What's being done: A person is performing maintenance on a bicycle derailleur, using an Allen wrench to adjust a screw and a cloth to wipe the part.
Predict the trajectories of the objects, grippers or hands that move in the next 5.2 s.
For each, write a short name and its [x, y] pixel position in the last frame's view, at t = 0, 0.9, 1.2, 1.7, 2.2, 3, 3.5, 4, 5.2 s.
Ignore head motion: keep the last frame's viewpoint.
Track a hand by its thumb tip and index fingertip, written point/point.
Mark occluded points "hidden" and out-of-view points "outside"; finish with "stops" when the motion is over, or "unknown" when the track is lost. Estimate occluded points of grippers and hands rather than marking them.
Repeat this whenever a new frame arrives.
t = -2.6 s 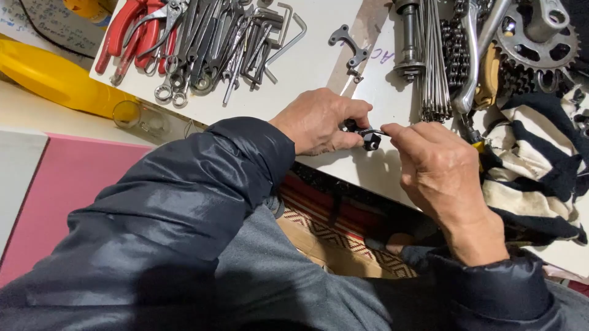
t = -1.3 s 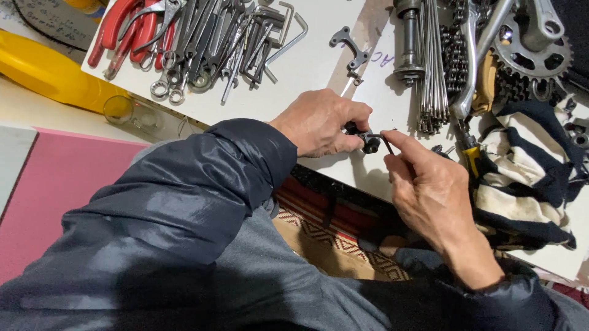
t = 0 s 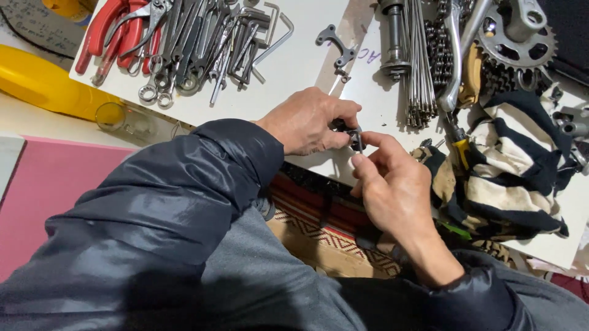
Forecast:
black bicycle part with springs (derailleur/caliper): [348, 134] [355, 130] [378, 123] [462, 63] [479, 57] [413, 27] [420, 37] [423, 48] [457, 64]
thin black Allen wrench: [360, 145] [388, 148] [393, 150] stops
black and cream striped cloth: [506, 165] [506, 165] [506, 165] [506, 165] [506, 165] [519, 159] [521, 155] [524, 147] [523, 158]
left hand: [345, 140]/[350, 130] [349, 145]/[363, 111] [373, 144]/[384, 105] [473, 60]/[470, 25] [476, 51]/[480, 29] outside/[410, 7] [436, 6]/[422, 20] [434, 23]/[426, 31] [467, 36]/[468, 63]
right hand: [358, 157]/[358, 138] [383, 160]/[394, 136] [410, 148]/[413, 122] [467, 96]/[449, 97] [484, 93]/[469, 84] [422, 176]/[445, 163] [459, 184]/[444, 173] [461, 142]/[469, 126] [581, 135]/[588, 137]

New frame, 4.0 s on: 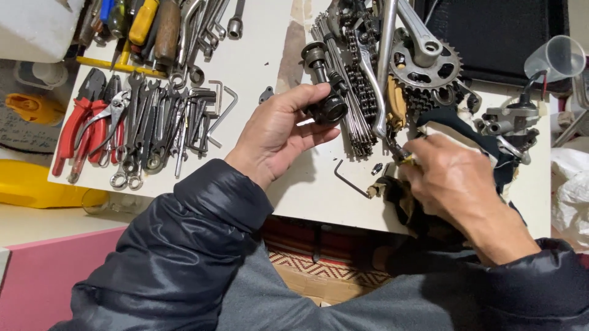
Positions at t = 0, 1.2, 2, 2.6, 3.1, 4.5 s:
black bicycle part with springs (derailleur/caliper): [328, 107] [354, 116] [338, 103] [324, 87] [324, 93] [360, 122]
silver Allen wrench: [386, 169] [386, 169] [386, 169] [386, 169] [392, 169] [402, 152]
black and cream striped cloth: [458, 156] [465, 167] [476, 157] [481, 154] stops
left hand: [326, 89]/[328, 91] [350, 97]/[367, 111] [329, 86]/[335, 96] [309, 76]/[323, 84] [312, 81]/[331, 86] [365, 112]/[362, 112]
right hand: [402, 164]/[404, 149] [494, 140]/[503, 140] [403, 199]/[396, 184] [398, 181]/[406, 180] [398, 169]/[402, 169] [407, 145]/[392, 122]

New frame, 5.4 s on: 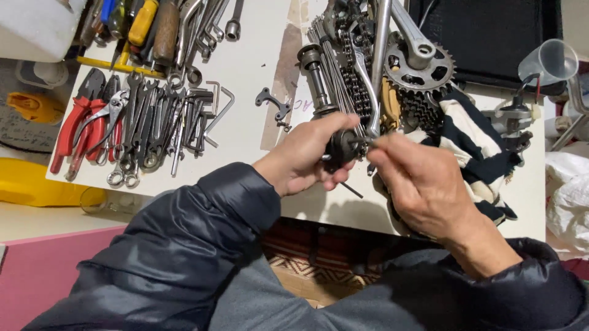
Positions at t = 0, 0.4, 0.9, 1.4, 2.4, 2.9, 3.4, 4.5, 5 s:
black bicycle part with springs (derailleur/caliper): [342, 147] [337, 157] [333, 145] [339, 133] [345, 145] [339, 162] [345, 146] [339, 163] [340, 162]
silver Allen wrench: [366, 141] [360, 154] [365, 173] [369, 181] [370, 179] [363, 163] [366, 186] [363, 170] [372, 164]
left hand: [357, 117]/[356, 141] [357, 129]/[357, 151] [350, 109]/[346, 144] [348, 113]/[342, 112] [353, 107]/[345, 129] [361, 132]/[359, 163] [351, 110]/[344, 129] [356, 124]/[346, 176] [359, 123]/[357, 160]
right hand: [375, 158]/[371, 165] [374, 153]/[361, 138] [366, 155]/[361, 166] [369, 146]/[365, 165] [366, 156]/[372, 169] [364, 173]/[363, 174] [367, 158]/[361, 176] [356, 187]/[357, 192] [377, 167]/[372, 152]

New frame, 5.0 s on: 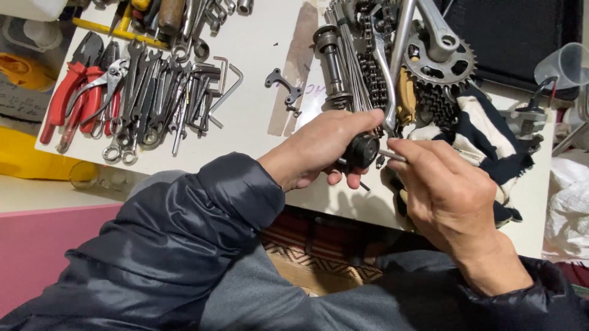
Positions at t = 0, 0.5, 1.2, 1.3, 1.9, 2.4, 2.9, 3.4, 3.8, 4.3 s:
black bicycle part with springs (derailleur/caliper): [359, 152] [365, 142] [355, 166] [344, 181] [367, 155] [362, 151] [352, 175] [359, 160] [366, 149] [369, 147]
silver Allen wrench: [392, 156] [384, 180] [365, 187] [362, 188] [386, 161] [382, 165] [371, 182] [386, 172] [377, 189] [388, 159]
left hand: [385, 112]/[377, 151] [378, 101]/[367, 123] [387, 129]/[376, 171] [379, 159]/[352, 195] [393, 110]/[375, 140] [380, 107]/[360, 137] [388, 144]/[364, 181] [391, 123]/[374, 156] [385, 114]/[369, 131] [379, 117]/[371, 121]
right hand: [397, 159]/[393, 143] [385, 155]/[371, 174] [376, 188]/[395, 193] [376, 189]/[379, 201] [389, 168]/[385, 193] [379, 167]/[371, 193] [370, 189]/[380, 184] [385, 179]/[380, 182] [384, 166]/[367, 187] [388, 163]/[376, 184]

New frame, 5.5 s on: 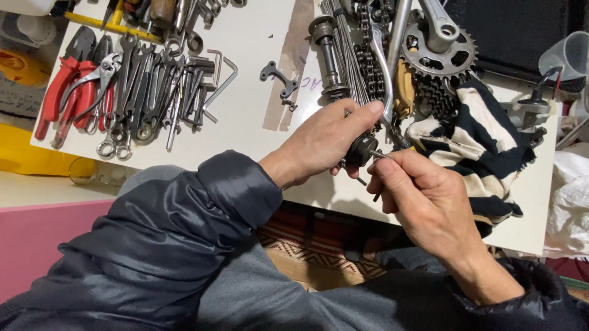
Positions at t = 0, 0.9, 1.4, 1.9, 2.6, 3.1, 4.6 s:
black bicycle part with springs (derailleur/caliper): [361, 149] [356, 158] [355, 173] [365, 145] [371, 134] [379, 130] [389, 131]
silver Allen wrench: [382, 160] [376, 165] [381, 184] [360, 179] [401, 191] stops
left hand: [383, 103]/[369, 130] [384, 116]/[367, 158] [390, 138]/[374, 171] [376, 107]/[372, 131] [370, 102]/[367, 121] [371, 93]/[383, 123] [375, 109]/[396, 120]
right hand: [382, 163]/[372, 184] [374, 178]/[381, 201] [372, 185]/[383, 179] [375, 192]/[377, 195] [381, 188]/[381, 178] [364, 163]/[398, 108] [376, 160]/[417, 117]

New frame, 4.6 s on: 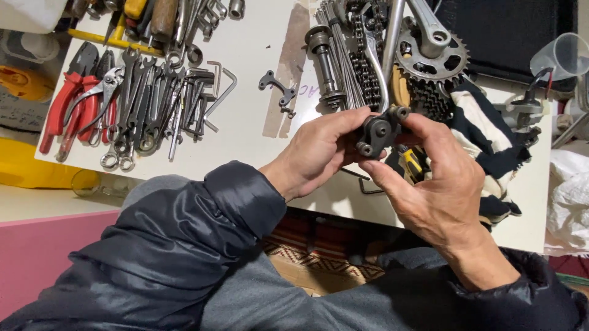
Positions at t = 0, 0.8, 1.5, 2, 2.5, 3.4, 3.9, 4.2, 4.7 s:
black bicycle part with springs (derailleur/caliper): [378, 131] [359, 152] [364, 153] [363, 155] [362, 154] [363, 165] stops
left hand: [364, 111]/[385, 121] [365, 112]/[348, 136] [368, 110]/[364, 144] [371, 111]/[357, 152] [371, 112]/[352, 144] [375, 120]/[360, 154] [372, 116]/[355, 150] [378, 125]/[351, 152] [377, 119]/[353, 151]
right hand: [367, 160]/[404, 117] [355, 179]/[384, 138] [347, 185]/[392, 139] [354, 187]/[381, 148] [354, 183]/[381, 151] [358, 191]/[378, 166] [354, 192]/[382, 170] [372, 185]/[383, 155] [369, 189]/[382, 160]

